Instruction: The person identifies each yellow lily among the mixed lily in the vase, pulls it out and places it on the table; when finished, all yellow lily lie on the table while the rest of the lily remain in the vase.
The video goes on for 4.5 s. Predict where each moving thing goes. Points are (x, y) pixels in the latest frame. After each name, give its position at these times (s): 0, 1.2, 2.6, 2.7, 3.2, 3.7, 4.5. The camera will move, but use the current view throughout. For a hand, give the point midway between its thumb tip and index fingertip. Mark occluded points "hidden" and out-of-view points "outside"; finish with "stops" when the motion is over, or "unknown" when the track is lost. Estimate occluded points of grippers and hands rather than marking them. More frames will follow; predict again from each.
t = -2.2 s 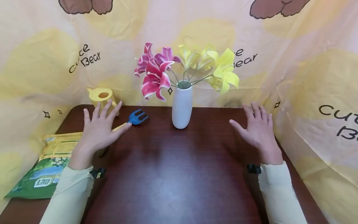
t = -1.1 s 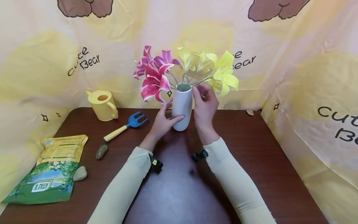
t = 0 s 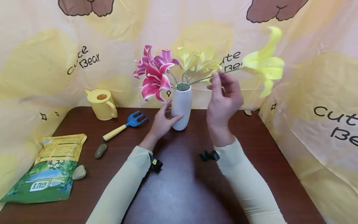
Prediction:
yellow lily: (255, 63) (218, 100) (207, 111) stops
right hand: (219, 72) (220, 114) (211, 124) (211, 124) (204, 105) (191, 94) (192, 80)

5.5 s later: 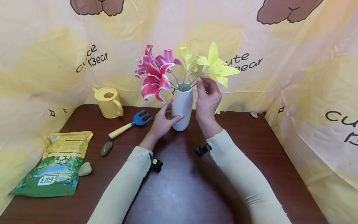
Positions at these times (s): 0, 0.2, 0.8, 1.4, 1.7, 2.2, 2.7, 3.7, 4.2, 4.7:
yellow lily: (213, 67) (218, 67) (224, 63) (257, 72) (253, 87) (241, 112) (232, 117) (228, 119) stops
right hand: (202, 78) (204, 77) (208, 75) (242, 84) (248, 98) (242, 122) (236, 127) (230, 116) (207, 92) (200, 81)

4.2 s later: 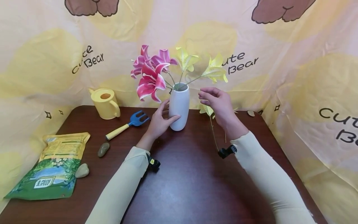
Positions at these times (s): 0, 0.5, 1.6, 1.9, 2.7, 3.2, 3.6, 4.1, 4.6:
yellow lily: (213, 72) (213, 71) (230, 58) (248, 53) (249, 97) (246, 110) (240, 114) stops
right hand: (203, 91) (196, 80) (213, 69) (230, 70) (252, 109) (249, 120) (245, 124) (246, 125) (233, 95)

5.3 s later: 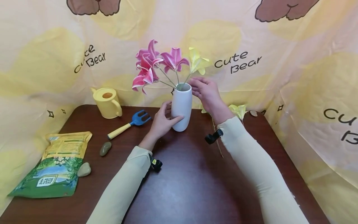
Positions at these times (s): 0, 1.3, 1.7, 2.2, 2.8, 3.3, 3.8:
yellow lily: (195, 64) (213, 46) (236, 38) (263, 67) (270, 93) (265, 108) (260, 113)
right hand: (193, 79) (205, 64) (227, 59) (259, 84) (268, 106) (267, 119) (265, 124)

